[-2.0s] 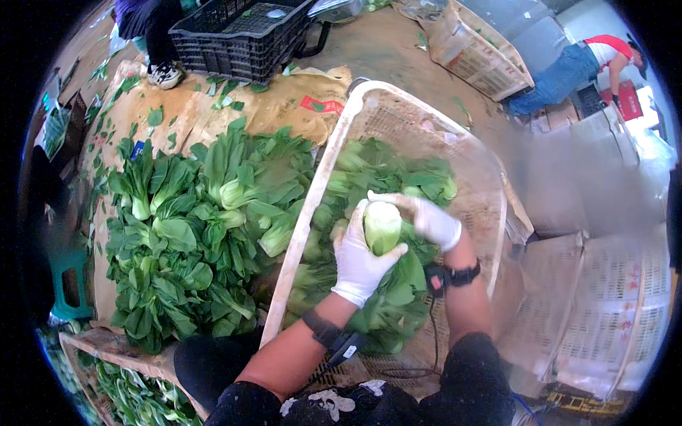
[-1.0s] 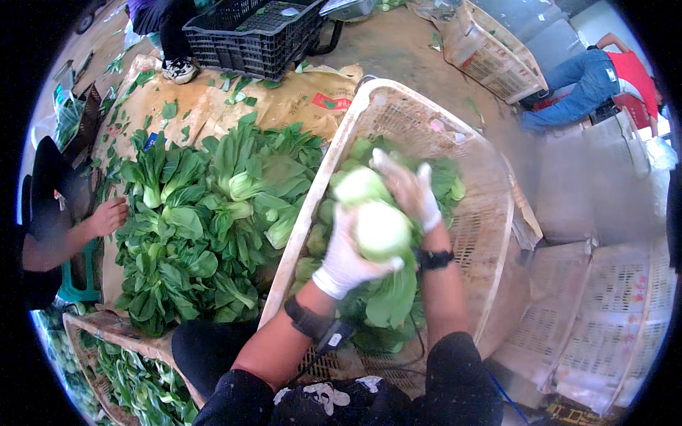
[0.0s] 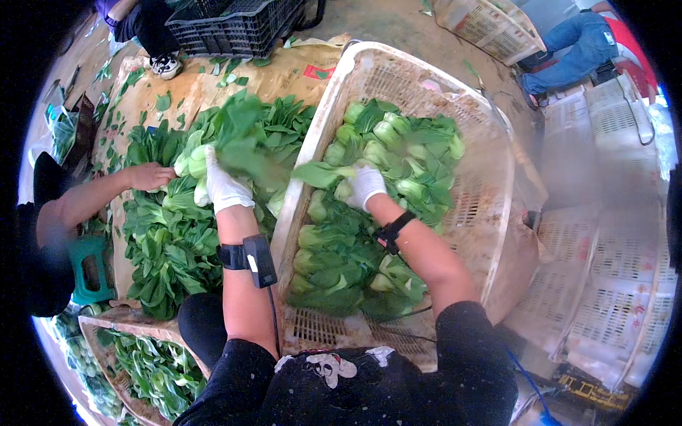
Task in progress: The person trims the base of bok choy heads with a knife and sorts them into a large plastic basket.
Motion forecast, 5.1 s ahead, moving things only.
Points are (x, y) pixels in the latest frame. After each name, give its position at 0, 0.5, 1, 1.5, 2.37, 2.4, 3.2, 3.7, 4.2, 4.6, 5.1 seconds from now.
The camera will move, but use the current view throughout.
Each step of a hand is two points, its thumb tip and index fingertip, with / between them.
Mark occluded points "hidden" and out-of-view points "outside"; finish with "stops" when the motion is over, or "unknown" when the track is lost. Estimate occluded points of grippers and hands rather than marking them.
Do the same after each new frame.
bok choy head: (345, 190) (366, 194) (398, 201) (400, 197) (185, 142) (173, 148) (152, 165) (152, 165) (152, 165) hidden hidden
bok choy head: hidden hidden (366, 168) (366, 168) (365, 171) (361, 170) (362, 168) (393, 190) (376, 172) (221, 364) outside
knife with wooden handle: hidden (505, 120) (505, 120) (505, 120) (505, 120) (505, 120) (505, 120) (505, 120) (520, 156) (450, 108) (162, 378)
left hand: (206, 144)/(222, 145) (337, 152)/(308, 129) (400, 232)/(391, 175) (408, 230)/(401, 178) (195, 149)/(198, 144) (199, 146)/(201, 140) (355, 161)/(352, 148) (396, 220)/(390, 161) (368, 175)/(363, 147) (195, 390)/(205, 324) outside
right hand: (349, 188)/(350, 174) (354, 205)/(353, 175) (387, 222)/(415, 182) (395, 219)/(408, 175) (373, 180)/(387, 167) (367, 185)/(380, 166) (365, 184)/(372, 160) (403, 208)/(410, 173) (511, 150)/(520, 154) (406, 192)/(358, 195) (169, 404)/(161, 393)

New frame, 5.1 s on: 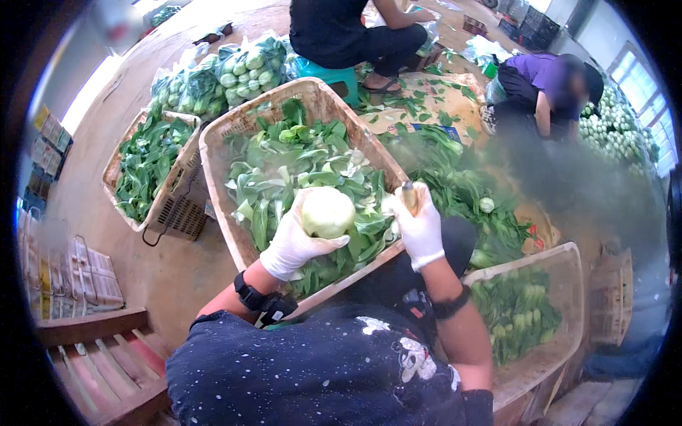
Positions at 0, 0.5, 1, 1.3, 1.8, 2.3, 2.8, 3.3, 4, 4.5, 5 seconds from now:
bok choy head: (327, 214) (343, 211) (342, 211) (323, 213) (286, 215) (356, 224) (477, 187) (506, 170) hidden hidden hidden
knife with wooden handle: (409, 196) (365, 212) (353, 219) (337, 215) (365, 214) (383, 174) (552, 246) (551, 391) (544, 370) (549, 381) (460, 341)
bok choy head: hidden hidden hidden hidden hidden hidden hidden hidden (505, 335) (491, 325) (498, 310)
bok choy head: hidden hidden hidden hidden hidden hidden hidden hidden hidden (474, 354) (462, 345)
left hand: (346, 240)/(330, 192) (361, 230)/(357, 196) (356, 230)/(354, 202) (341, 228)/(332, 203) (300, 221)/(296, 193) (292, 199)/(297, 188) (472, 185)/(474, 188) (530, 300)/(530, 298) (500, 337)/(510, 324) (493, 312)/(494, 310) (487, 314)/(505, 305)
right hand: (388, 202)/(395, 193) (381, 233)/(385, 212) (374, 237)/(377, 219) (359, 230)/(362, 220) (375, 223)/(382, 223) (371, 212)/(369, 200) (533, 254)/(531, 251) (546, 383)/(544, 382) (539, 365)/(538, 364) (543, 371)/(541, 369) (451, 346)/(461, 346)

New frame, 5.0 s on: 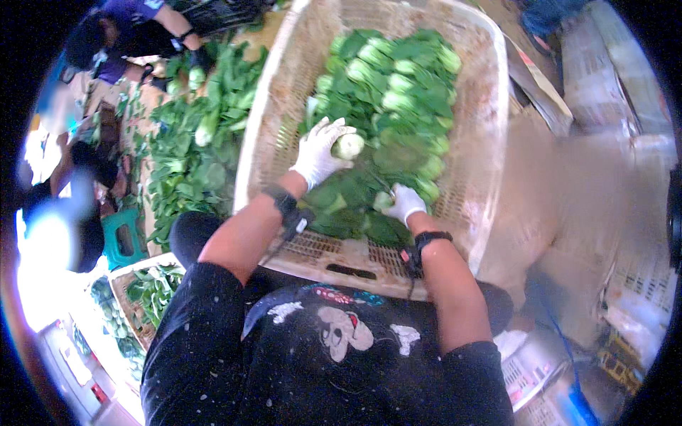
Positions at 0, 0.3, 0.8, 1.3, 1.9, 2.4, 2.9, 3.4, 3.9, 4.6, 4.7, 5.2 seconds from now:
knife with wooden handle: (388, 186) (384, 178) (370, 144) (287, 218) (206, 263) (392, 184) (208, 244) (167, 335) (173, 310) (165, 325) (163, 324) (175, 341)
bok choy head: (350, 147) (260, 156) (188, 189) (235, 289) (204, 317) (155, 223) (149, 262) (155, 329) (168, 347) (193, 351) (190, 349) (175, 346)
bok choy head: (384, 201) (381, 201) (291, 183) (191, 236) (158, 285) hidden hidden hidden hidden hidden hidden hidden
left hand: (346, 166)/(349, 132) (283, 180)/(257, 132) (217, 204)/(173, 168) (252, 313)/(232, 270) (224, 342)/(204, 304) (154, 232)/(143, 202) (164, 268)/(131, 246) (170, 331)/(160, 328) (180, 347)/(160, 338) (163, 344)/(169, 329) (163, 339)/(160, 330) (183, 346)/(171, 336)
right hand: (383, 209)/(393, 193) (384, 208)/(393, 187) (315, 193)/(331, 143) (232, 233)/(250, 213) (247, 254)/(207, 244) (388, 216)/(393, 206) (218, 251)/(196, 239) (171, 317)/(157, 318) (180, 330)/(170, 303) (190, 351)/(179, 331) (190, 352)/(177, 331) (179, 336)/(171, 330)

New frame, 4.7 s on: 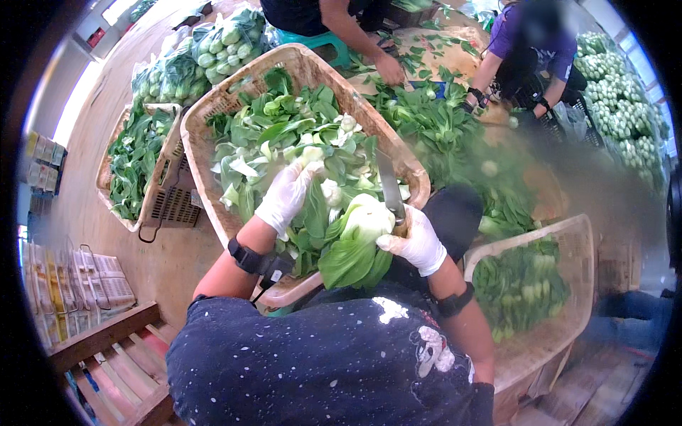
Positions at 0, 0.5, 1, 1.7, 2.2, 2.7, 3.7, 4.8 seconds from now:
knife with wooden handle: (391, 190) (349, 201) (380, 191) (364, 202) (394, 164) (374, 195) (563, 345) (588, 327)
bok choy head: (361, 232) (337, 198) (320, 211) (345, 215) (343, 215) (349, 209) hidden hidden
left hand: (323, 168)/(323, 156) (352, 216)/(353, 191) (342, 229)/(328, 195) (355, 228)/(363, 213) (347, 223)/(362, 209) (360, 225)/(368, 204) (496, 265)/(497, 260) (445, 270)/(460, 261)
right hand: (376, 242)/(370, 204) (377, 214)/(382, 201) (397, 205)/(401, 202) (365, 222)/(369, 207) (381, 202)/(374, 196) (361, 218)/(367, 190) (541, 347)/(541, 341) (568, 329)/(579, 332)

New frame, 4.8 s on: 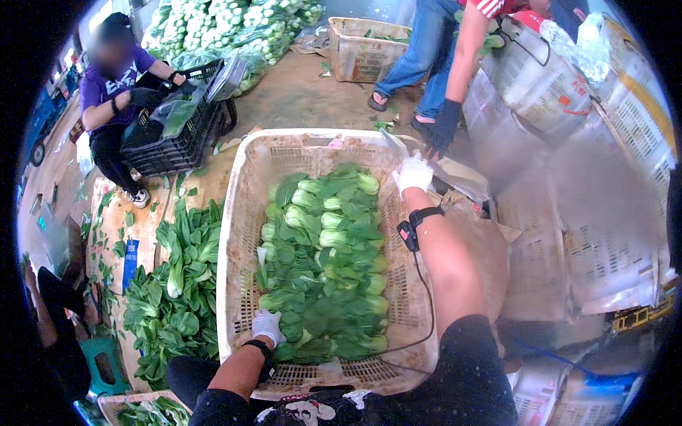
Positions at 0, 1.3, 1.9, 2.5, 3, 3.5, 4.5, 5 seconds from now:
knife with wooden handle: (397, 147) (367, 174) stops
bok choy head: (271, 306) (296, 331) (261, 321) (155, 300) hidden hidden hidden hidden
bok choy head: hidden hidden hidden (282, 341) (265, 325) (277, 319) (274, 334) (149, 291)
left hand: (283, 341)/(277, 319) (270, 318)/(294, 349) (268, 344)/(243, 295) (126, 288)/(133, 283) (285, 353)/(268, 303) (287, 345)/(260, 306) (292, 368)/(282, 325) (121, 280)/(128, 275)
right hand: (397, 172)/(406, 152) (296, 350)/(293, 306) (289, 311)/(274, 293) (287, 353)/(284, 335) (276, 349)/(268, 303) (274, 348)/(272, 296) (283, 334)/(277, 310) (330, 341)/(338, 339)

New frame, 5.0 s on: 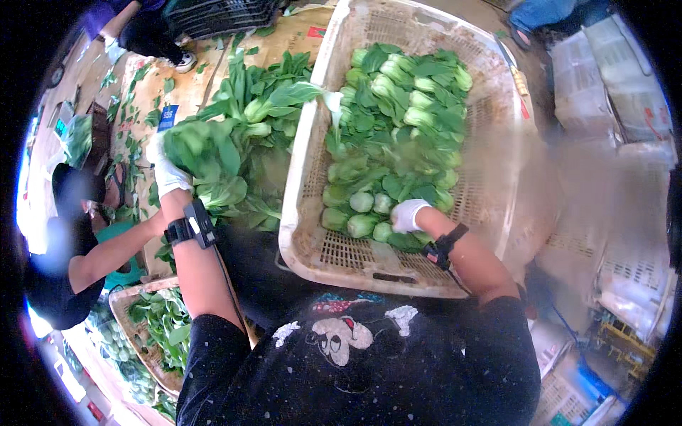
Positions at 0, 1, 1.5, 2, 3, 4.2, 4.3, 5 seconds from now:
bok choy head: (396, 218) (328, 183) (189, 174) hidden hidden hidden hidden hidden
loose bok choy leaf: (306, 95) hidden hidden (261, 159) hidden hidden hidden hidden
bok choy head: hidden hidden hidden hidden (362, 140) (209, 148) hidden hidden
bok choy head: hidden hidden hidden hidden hidden (362, 183) (371, 185) (384, 178)
left hand: (159, 137)/(169, 131) (338, 206)/(313, 161) (169, 153)/(178, 157) (276, 192)/(266, 163) (146, 273)/(122, 261) (191, 129)/(195, 122) (234, 128)/(234, 112) (390, 179)/(377, 163)
right hand: (392, 225)/(400, 225) (364, 189)/(358, 158) (353, 146)/(365, 126) (346, 132)/(338, 134) (359, 161)/(360, 122) (371, 184)/(361, 175) (383, 188)/(371, 176) (443, 170)/(448, 152)

